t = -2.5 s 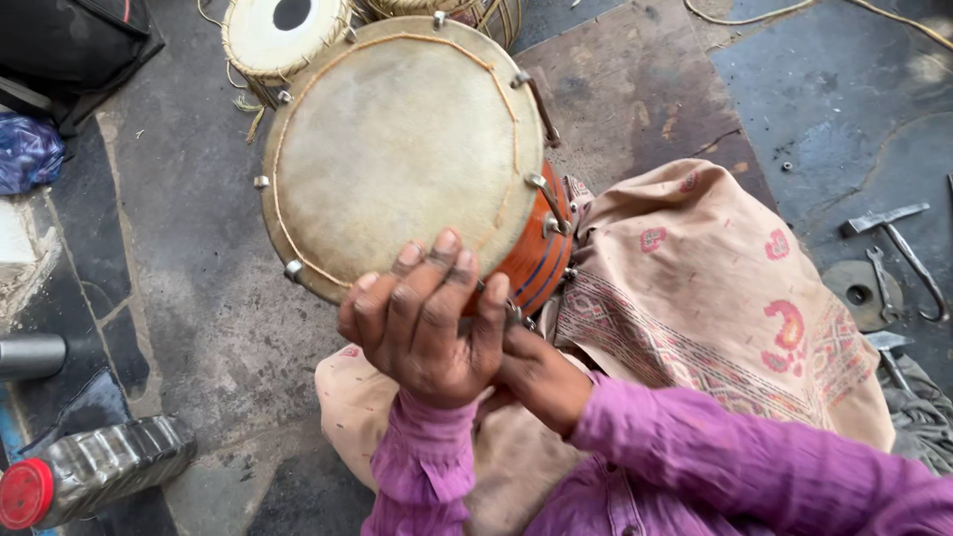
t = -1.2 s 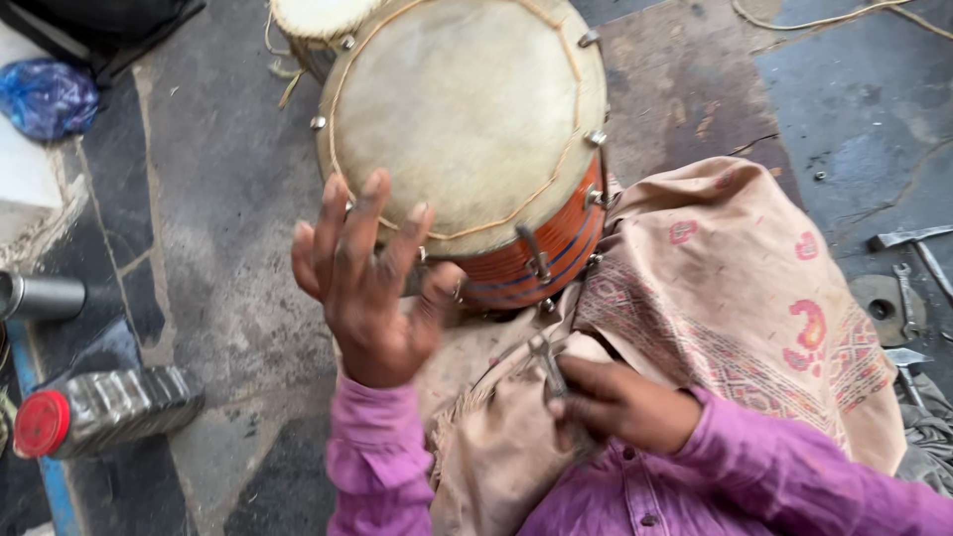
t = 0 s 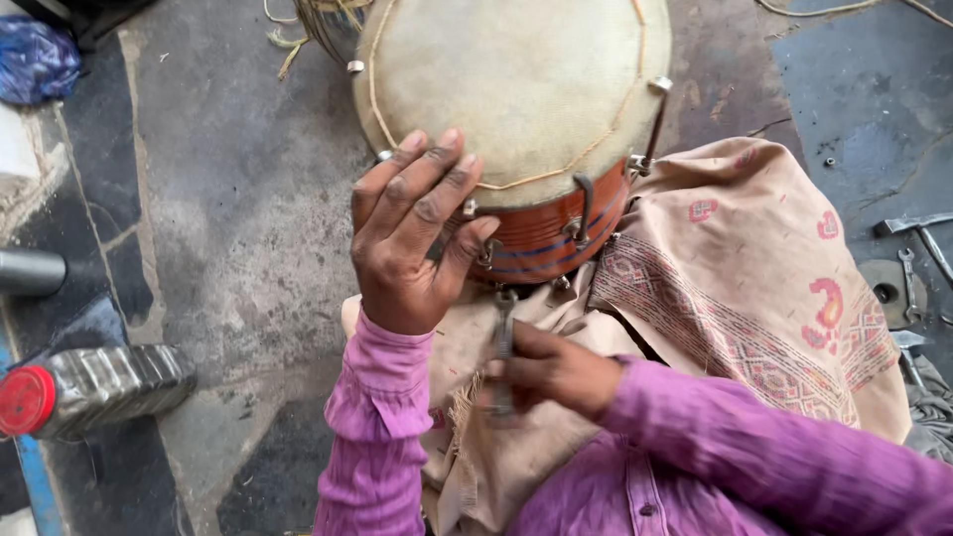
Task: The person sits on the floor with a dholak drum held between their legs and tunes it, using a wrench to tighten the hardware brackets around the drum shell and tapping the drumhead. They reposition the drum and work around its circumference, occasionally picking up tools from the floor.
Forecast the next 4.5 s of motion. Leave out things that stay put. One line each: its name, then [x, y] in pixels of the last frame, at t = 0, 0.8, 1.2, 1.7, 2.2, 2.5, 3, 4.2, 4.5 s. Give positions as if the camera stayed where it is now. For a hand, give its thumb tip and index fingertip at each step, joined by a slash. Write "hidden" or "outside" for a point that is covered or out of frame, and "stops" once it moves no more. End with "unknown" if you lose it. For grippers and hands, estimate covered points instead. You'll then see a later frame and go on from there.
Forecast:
orange dholak drum: [511, 112] [513, 107] [512, 106] [510, 107] [512, 111] [511, 113] [512, 112] [509, 75] [489, 67]
small steel wrench: [503, 357] [542, 313] [461, 357] [501, 332] [521, 315] [535, 347] [452, 315] [623, 268] [656, 59]
left hand: [495, 214]/[473, 159] [496, 222]/[474, 171] [493, 220]/[470, 165] [495, 223]/[471, 171] [493, 222]/[468, 168] [494, 223]/[468, 168] [496, 227]/[470, 166] [474, 179]/[378, 95] [396, 127]/[335, 30]
right hand: [497, 361]/[488, 364] [520, 298]/[522, 336] [455, 368]/[445, 367] [499, 310]/[493, 330] [510, 315]/[508, 341] [535, 351]/[521, 364] [440, 325]/[432, 325] [636, 267]/[612, 265] [641, 63]/[620, 51]

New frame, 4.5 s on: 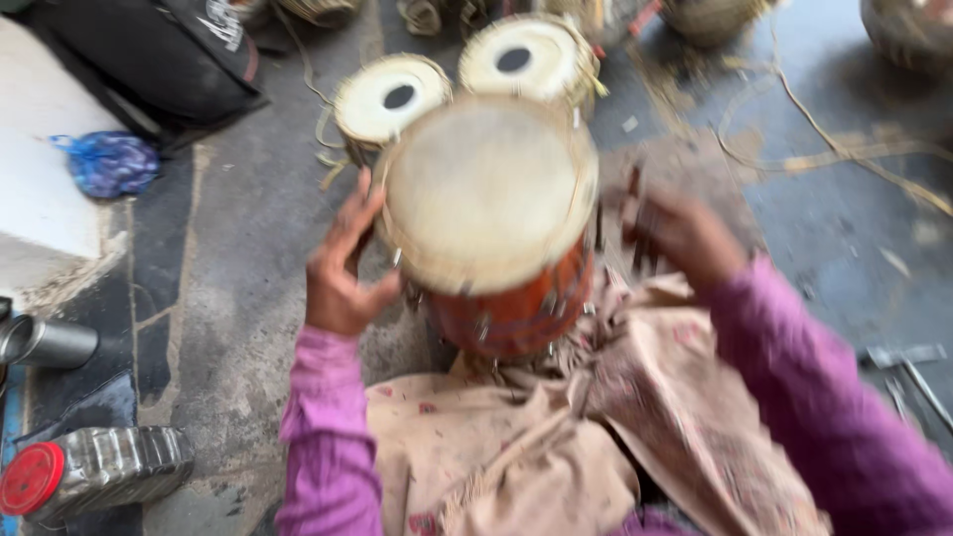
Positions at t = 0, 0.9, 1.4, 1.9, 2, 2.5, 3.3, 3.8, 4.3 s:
small steel wrench: [633, 216] [539, 437] [494, 400] [583, 384] [558, 448] [569, 367] [568, 363] [571, 375] [575, 387]
left hand: [416, 263]/[377, 189] [503, 349]/[434, 245] [514, 312]/[489, 265] [523, 313]/[493, 270] stops
right hand: [620, 219]/[604, 207] [533, 438]/[524, 437] [497, 395]/[482, 397] [589, 398]/[571, 397] [551, 444]/[535, 438] [549, 375]/[566, 396] [563, 372]/[568, 378] [490, 409]/[474, 410] [581, 404]/[565, 401]

